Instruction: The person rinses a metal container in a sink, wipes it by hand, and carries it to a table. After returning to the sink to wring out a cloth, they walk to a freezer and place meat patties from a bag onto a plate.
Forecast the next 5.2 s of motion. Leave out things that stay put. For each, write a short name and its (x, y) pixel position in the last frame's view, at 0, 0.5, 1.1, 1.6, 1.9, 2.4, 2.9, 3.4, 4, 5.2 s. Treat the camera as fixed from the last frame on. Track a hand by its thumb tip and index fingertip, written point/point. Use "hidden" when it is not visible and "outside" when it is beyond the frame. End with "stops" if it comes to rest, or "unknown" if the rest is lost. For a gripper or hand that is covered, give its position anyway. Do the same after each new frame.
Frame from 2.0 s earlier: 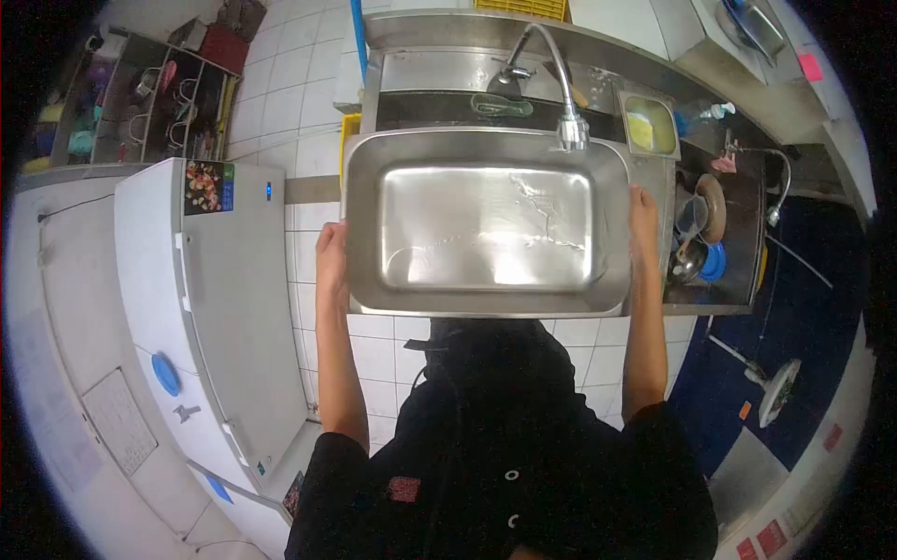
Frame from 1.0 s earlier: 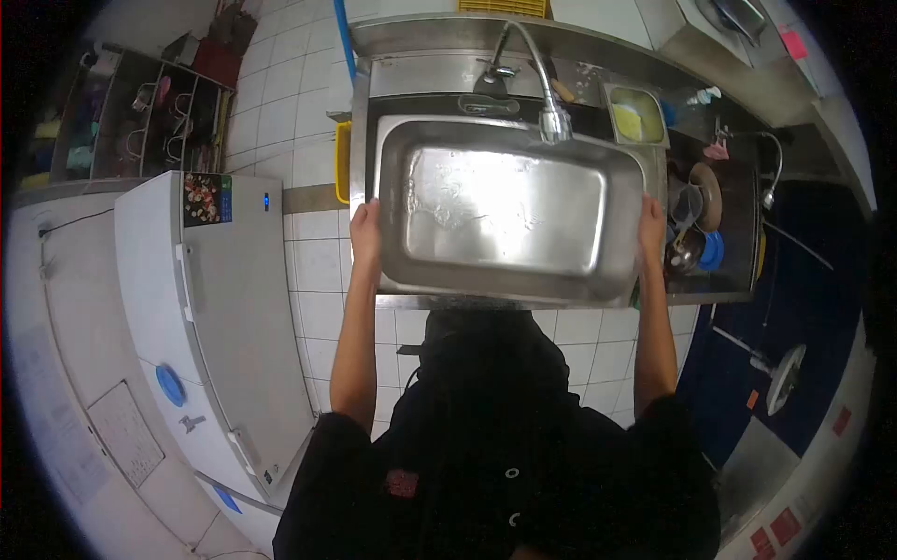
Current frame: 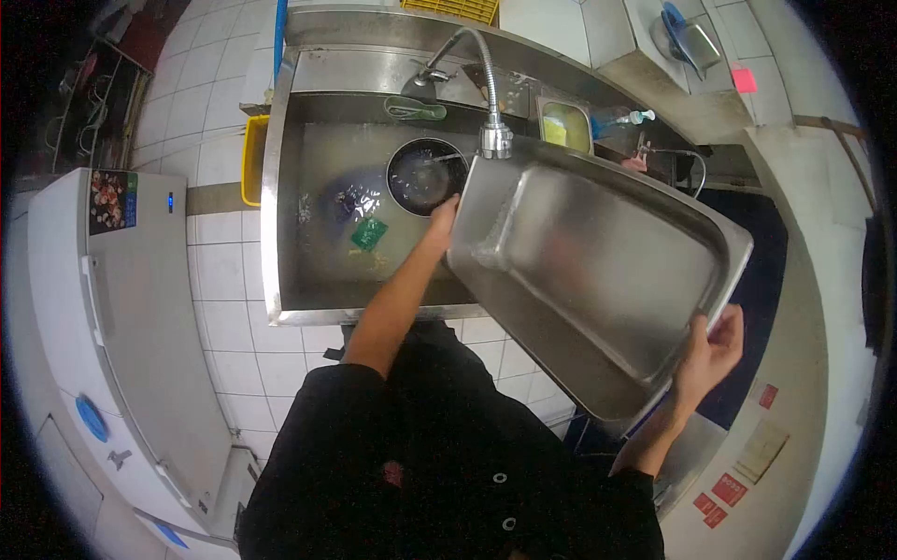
large rectangular steel container: (596, 280) (700, 258) (718, 262) (615, 307) (578, 269) (473, 204) (448, 176) (439, 171) (403, 194) (364, 226)
left hand: (459, 195)/(471, 200) (532, 164)/(550, 164) (572, 142)/(585, 144) (465, 203)/(465, 226) (481, 181)/(490, 181) (425, 173)/(429, 158) (436, 183)/(438, 177) (399, 174)/(413, 157) (325, 253)/(352, 231) (245, 292)/(269, 312)
right hand: (701, 313)/(709, 322) (780, 416)/(785, 424) (774, 448)/(787, 450) (703, 369)/(707, 370) (631, 351)/(640, 357) (555, 282)/(560, 287) (546, 216)/(510, 209) (519, 184)/(494, 168) (522, 238)/(491, 226) (441, 258)/(405, 234)

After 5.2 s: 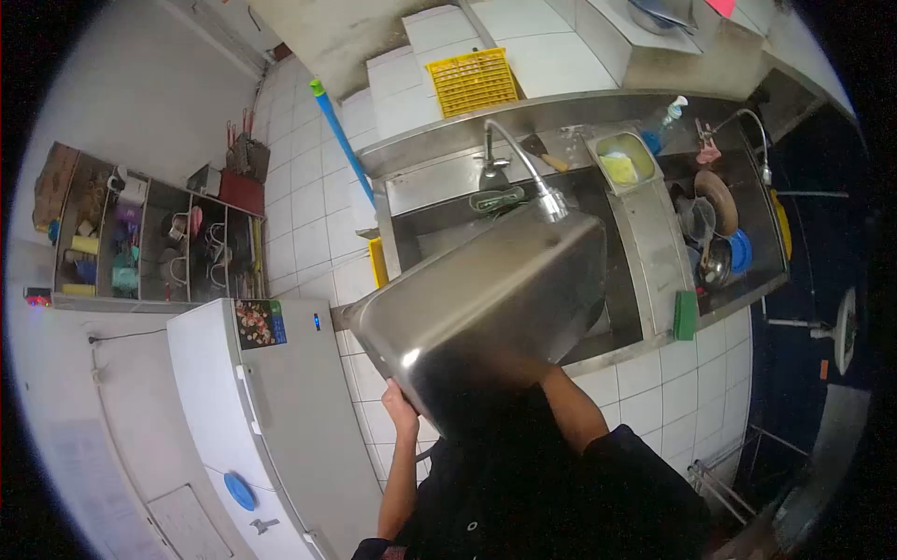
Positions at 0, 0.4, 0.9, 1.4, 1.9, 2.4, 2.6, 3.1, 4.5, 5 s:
large rectangular steel container: (479, 311) (471, 304) (447, 313) (458, 298) (525, 307) (606, 321) (612, 315) (607, 315) (615, 363) (724, 366)
left hand: (387, 378)/(411, 392) (377, 351)/(395, 370) (372, 395)/(382, 388) (389, 378)/(400, 370) (415, 314)/(417, 299) (541, 230)/(532, 243) (553, 221)/(546, 232) (546, 224)/(547, 227) (537, 322)/(542, 323) (571, 311)/(591, 314)
right hand: (556, 321)/(521, 309) (553, 321)/(520, 308) (589, 328)/(532, 321) (549, 241)/(537, 253) (630, 324)/(613, 324) (629, 406)/(616, 407) (629, 407)/(616, 408) (625, 408)/(613, 408) (675, 409)/(666, 401) unknown

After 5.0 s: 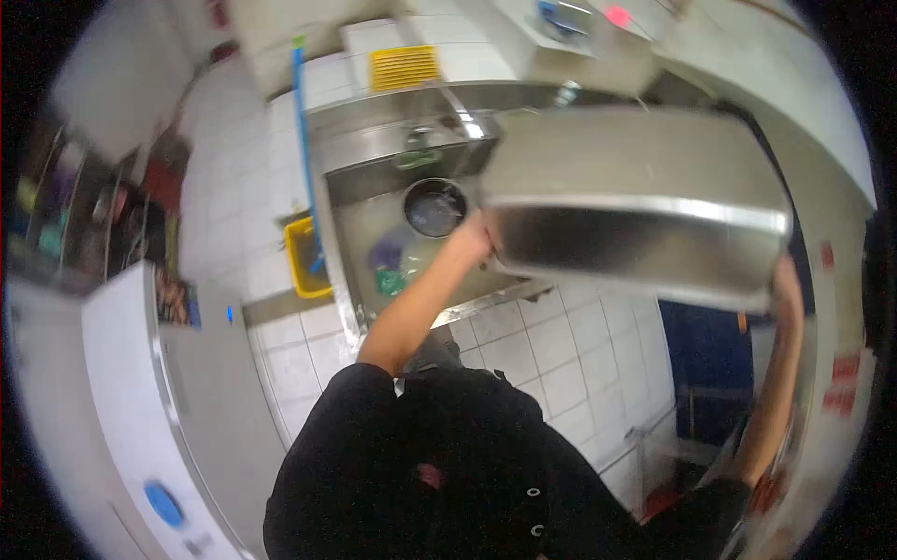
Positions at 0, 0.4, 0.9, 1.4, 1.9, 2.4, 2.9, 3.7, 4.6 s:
large rectangular steel container: (634, 203) (630, 250) (621, 313) outside outside outside outside outside outside

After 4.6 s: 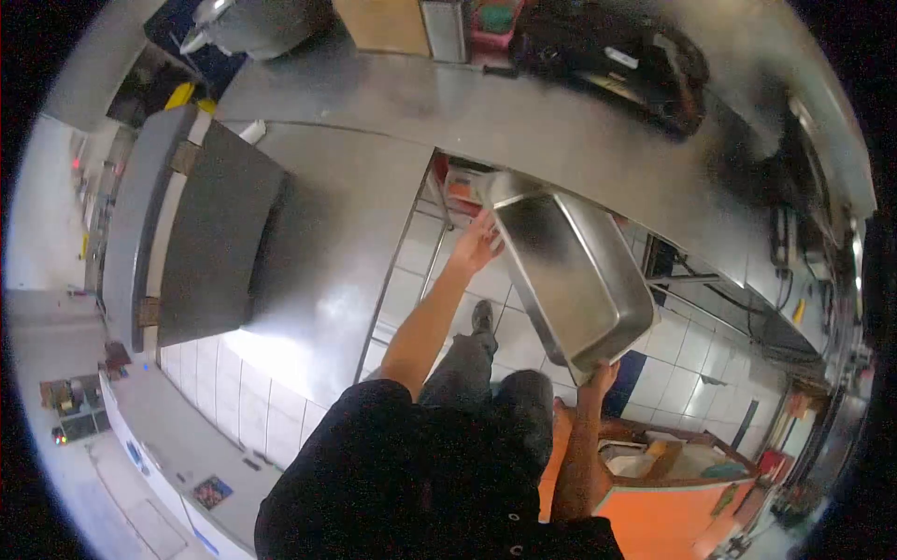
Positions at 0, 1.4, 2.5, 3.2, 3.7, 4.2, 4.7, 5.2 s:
left hand: (490, 236)/(489, 214) (500, 442)/(499, 442) (466, 511)/(475, 506) (229, 459)/(230, 458) (255, 478)/(262, 480) (134, 391)/(138, 391) (125, 339)/(130, 339) (89, 298)/(91, 297)
right hand: (601, 361)/(609, 350) (523, 210)/(525, 216) (516, 385)/(519, 378) (353, 417)/(359, 413) (195, 330)/(199, 330) (172, 313)/(176, 315) (153, 276)/(157, 277) (123, 237)/(126, 238)

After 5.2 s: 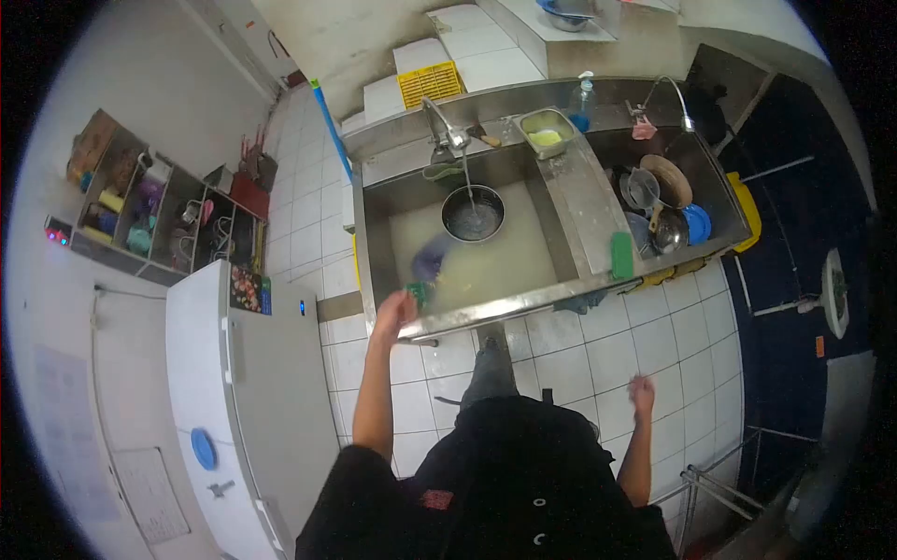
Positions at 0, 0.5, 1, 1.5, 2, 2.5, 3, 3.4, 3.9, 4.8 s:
green sponge: (418, 294) (418, 294) (418, 294) (418, 294) (418, 294) (418, 294) (427, 304) (482, 271) (494, 247) (545, 141)
left hand: (407, 294)/(413, 299) (460, 126)/(450, 128) (465, 123)/(462, 128) (419, 289)/(418, 291) (446, 302)/(446, 302) (415, 303)/(415, 303) (431, 307)/(428, 307) (481, 277)/(480, 272) (487, 238)/(490, 237) (445, 262)/(436, 263)
right hand: (636, 381)/(631, 381) (568, 442)/(566, 442) (574, 389)/(573, 393) (547, 409)/(544, 411) (556, 442)/(552, 440) (554, 481)/(557, 478) (554, 473)/(560, 474) (528, 413)/(531, 414) (531, 420)/(533, 421) (550, 425)/(551, 425)

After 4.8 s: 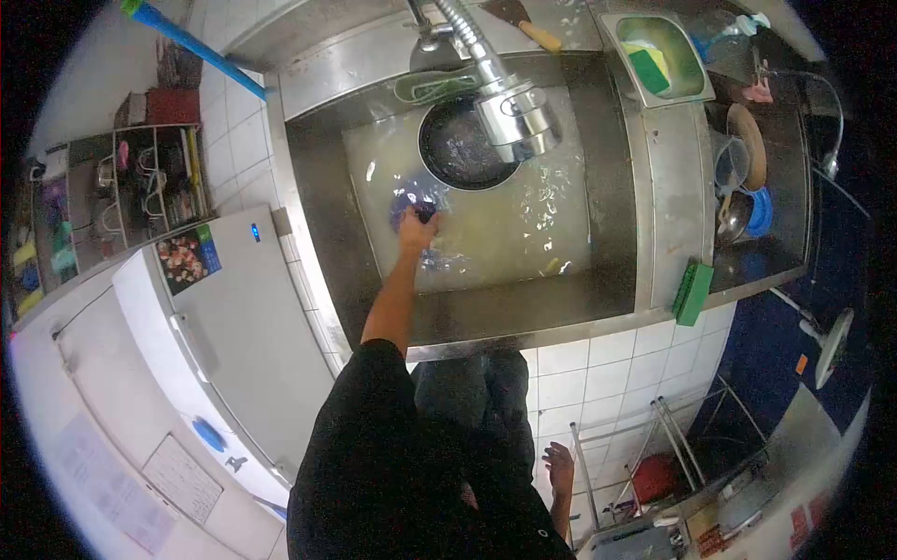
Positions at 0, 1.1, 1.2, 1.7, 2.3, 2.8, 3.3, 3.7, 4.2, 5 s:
purple cloth: (416, 213) (531, 230) (535, 225) (518, 214) (584, 190) (549, 187) (577, 227) (615, 340) (568, 390) (485, 294)
left hand: (435, 213)/(421, 211) (511, 227)/(512, 223) (520, 220)/(517, 213) (525, 236)/(524, 218) (562, 193)/(559, 182) (515, 206)/(523, 197) (511, 215)/(510, 206) (525, 277)/(511, 263) (595, 365)/(575, 356) (450, 275)/(456, 235)
right hand: (552, 451)/(552, 444) (580, 224)/(580, 225) (574, 206)/(578, 200) (559, 218)/(561, 209) (596, 189)/(602, 188) (560, 226)/(562, 218) (614, 249)/(621, 239) (687, 341)/(694, 320) (593, 359)/(600, 336) (552, 345)/(580, 299)

